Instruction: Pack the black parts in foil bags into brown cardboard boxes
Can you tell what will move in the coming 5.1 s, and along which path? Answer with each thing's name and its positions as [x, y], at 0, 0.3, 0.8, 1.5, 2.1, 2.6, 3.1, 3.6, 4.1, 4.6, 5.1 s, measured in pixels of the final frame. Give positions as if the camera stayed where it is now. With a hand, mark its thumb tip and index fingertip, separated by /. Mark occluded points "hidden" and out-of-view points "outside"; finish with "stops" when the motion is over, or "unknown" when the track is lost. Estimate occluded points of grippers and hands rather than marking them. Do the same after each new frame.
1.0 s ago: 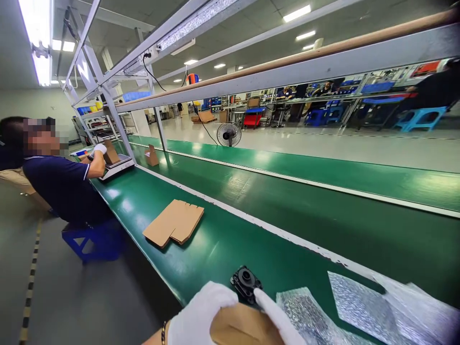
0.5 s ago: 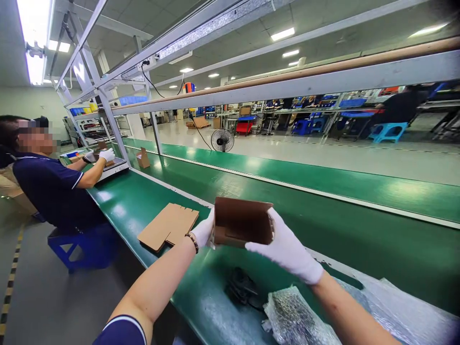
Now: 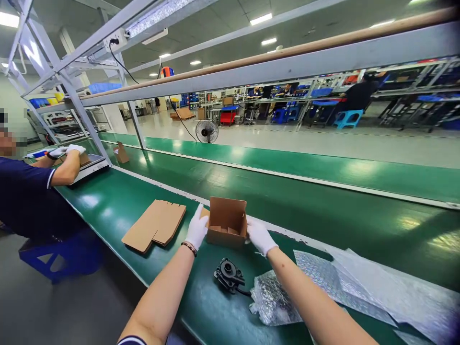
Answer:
brown cardboard box: [226, 223] [224, 217] [224, 217] [224, 217] [224, 217] [224, 217] [221, 220] [234, 239] [238, 242] [241, 238] [245, 237]
black part with cable: [229, 276] [229, 276] [224, 260] [230, 251] [238, 267] [235, 263] [225, 207] [223, 238] [230, 248] hidden hidden
bubble wrap bag: [273, 299] [273, 299] [275, 296] [268, 294] [257, 292] [249, 276] [229, 217] [223, 241] [227, 247] [237, 241] [239, 236]
right hand: [241, 224]/[235, 221] [270, 272]/[260, 238] [291, 301]/[278, 265] [292, 310]/[267, 270] [256, 276]/[249, 248] [235, 278]/[242, 248] [226, 217]/[223, 196] [233, 251]/[219, 234] [240, 245]/[224, 239] [258, 246]/[263, 246] [254, 242]/[245, 234]

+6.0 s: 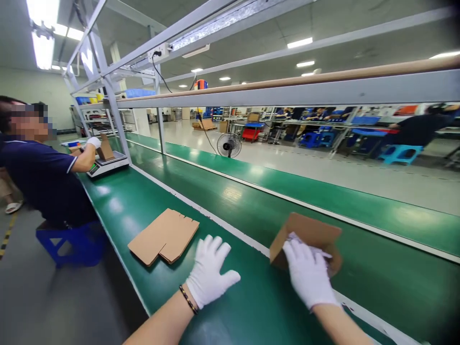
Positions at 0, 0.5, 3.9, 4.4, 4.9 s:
brown cardboard box: [305, 245] [196, 190] stops
bubble wrap bag: [305, 246] [195, 188] stops
brown cardboard box: hidden [168, 234] [250, 259] stops
brown cardboard box: hidden hidden hidden [169, 237] [181, 248]
stack of flat cardboard box blanks: [164, 237] [169, 238] [162, 242] [168, 242] [173, 252]
left hand: [236, 274]/[227, 245] [150, 258]/[145, 231] [209, 254]/[200, 235] [155, 258]/[147, 232] [142, 255]/[129, 239]
right hand: [295, 262]/[279, 241] [258, 252]/[258, 243] unknown

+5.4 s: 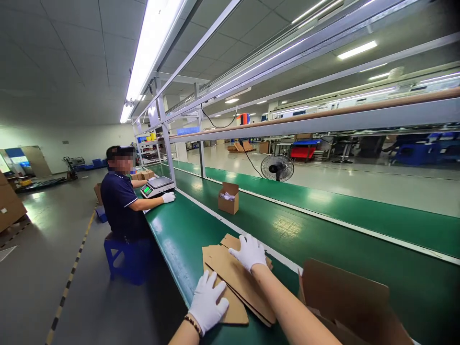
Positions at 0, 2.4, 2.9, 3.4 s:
brown cardboard box: [241, 273] hidden outside outside
stack of flat cardboard box blanks: [231, 282] [237, 293] stops

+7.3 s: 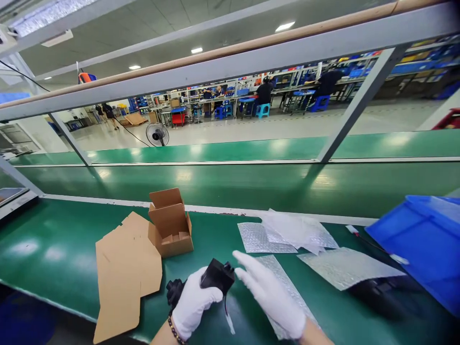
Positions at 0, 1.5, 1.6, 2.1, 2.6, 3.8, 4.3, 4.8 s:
black part with cable: [208, 282] [200, 282] [183, 292] [209, 283] hidden [172, 298] [166, 302] [199, 288]
bubble wrap bag: [284, 287] [226, 245] [221, 254] [242, 234] [217, 245] [203, 253] [196, 278] [219, 293]
left hand: [225, 293]/[221, 280] [214, 284]/[211, 281] [215, 284]/[210, 281] [217, 294]/[213, 287] unknown
right hand: [243, 271]/[234, 257] [226, 249]/[223, 233] [224, 253]/[221, 238] [243, 235]/[235, 225] [220, 263]/[213, 246] [208, 280]/[213, 305] [200, 297]/[197, 326] [218, 274]/[222, 258]

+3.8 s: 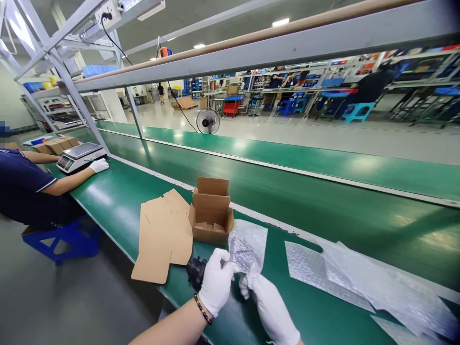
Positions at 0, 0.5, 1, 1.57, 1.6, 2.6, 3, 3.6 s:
brown cardboard box: [211, 219] [211, 219] [211, 219] [211, 219] [211, 219] [211, 219] [210, 227] [229, 238]
black part with cable: [198, 272] [192, 272] [218, 275] [214, 271] [214, 271] [220, 276] [204, 221] [219, 246]
bubble wrap bag: [247, 249] [235, 270] [253, 293] [243, 291] [244, 293] [237, 284] [213, 226] [218, 239]
left hand: [233, 261]/[227, 261] [225, 262]/[224, 268] [236, 330]/[237, 326] [222, 279]/[215, 258] [221, 279]/[214, 259] [232, 312]/[213, 245] [201, 241]/[201, 239] [209, 258]/[209, 256]
right hand: [242, 275]/[241, 299] [231, 286]/[220, 308] [252, 275]/[258, 261] [244, 275]/[254, 258] [246, 276]/[254, 260] [215, 288]/[215, 255] [211, 229]/[200, 221] [232, 248]/[223, 244]

